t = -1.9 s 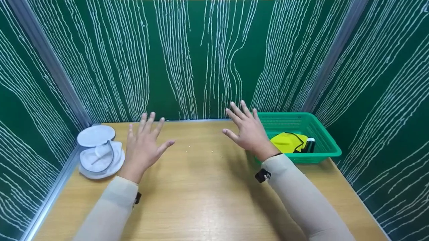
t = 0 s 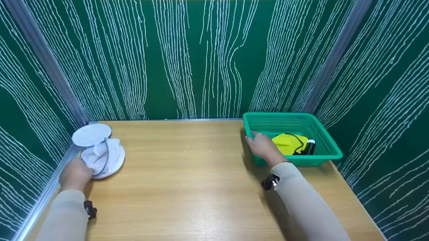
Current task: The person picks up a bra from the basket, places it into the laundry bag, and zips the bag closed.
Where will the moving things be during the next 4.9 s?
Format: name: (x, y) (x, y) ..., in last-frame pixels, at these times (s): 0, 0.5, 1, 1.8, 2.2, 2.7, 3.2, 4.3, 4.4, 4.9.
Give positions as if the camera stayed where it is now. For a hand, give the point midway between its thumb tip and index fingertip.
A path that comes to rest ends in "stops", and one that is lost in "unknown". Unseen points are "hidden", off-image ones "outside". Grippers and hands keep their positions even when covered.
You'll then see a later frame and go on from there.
white mesh laundry bag: hidden hidden hidden (144, 157) (161, 157) (177, 158) (190, 158) (206, 161) (208, 161) (210, 162)

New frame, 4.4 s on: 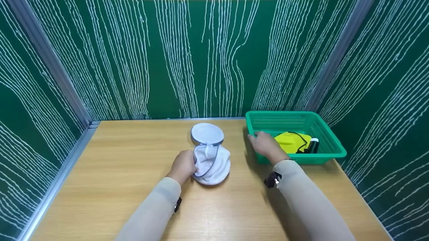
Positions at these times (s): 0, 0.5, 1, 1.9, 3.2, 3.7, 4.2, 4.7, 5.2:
yellow bra with black straps: (295, 143) (295, 143) (295, 143) (295, 143) (276, 142) (276, 138) (273, 129) (270, 120) (248, 113)
left hand: (204, 166) (205, 167) (207, 166) (206, 165) (207, 165) (207, 166) (205, 154) (204, 150) (205, 147)

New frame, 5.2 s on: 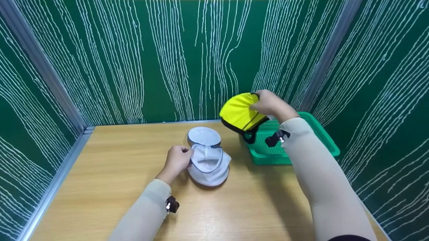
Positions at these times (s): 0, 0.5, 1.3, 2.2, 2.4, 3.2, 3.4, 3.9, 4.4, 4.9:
white mesh laundry bag: (208, 163) (209, 165) (209, 173) (209, 171) (208, 171) (207, 170) (207, 169) (208, 170) (206, 168) (205, 159)
yellow bra with black straps: (242, 114) (216, 121) (208, 149) (205, 157) (204, 159) (201, 159) (200, 159) (201, 153) stops
left hand: (201, 150) (202, 149) (200, 145) (200, 143) (201, 143) (200, 140) (199, 141) (198, 141) (196, 140) (189, 135)
right hand: (259, 102) (233, 108) (223, 135) (215, 148) (213, 150) (209, 157) (209, 155) (230, 142) (231, 144) (230, 129)

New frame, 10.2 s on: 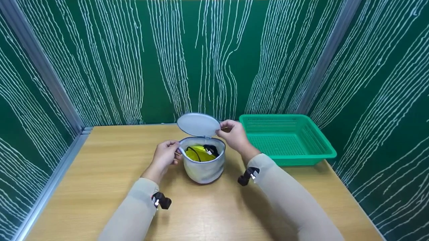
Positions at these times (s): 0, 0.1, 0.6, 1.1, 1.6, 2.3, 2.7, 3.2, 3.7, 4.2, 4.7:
left hand: (187, 142) (187, 142) (187, 143) (190, 143) (193, 138) (199, 136) (200, 137) (200, 137) (200, 137) (196, 137) (191, 140)
right hand: (225, 129) (225, 131) (227, 142) (226, 138) (222, 140) (222, 134) (218, 134) (215, 136) (217, 137) (219, 135) (220, 134)

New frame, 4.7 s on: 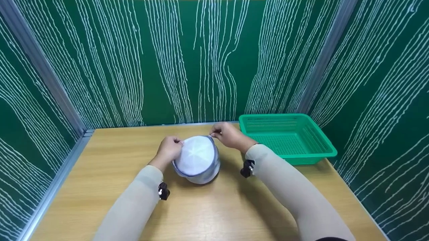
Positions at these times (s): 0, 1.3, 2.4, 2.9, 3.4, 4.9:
left hand: (191, 141) (206, 138) (192, 143) (197, 138) (205, 135) (189, 140)

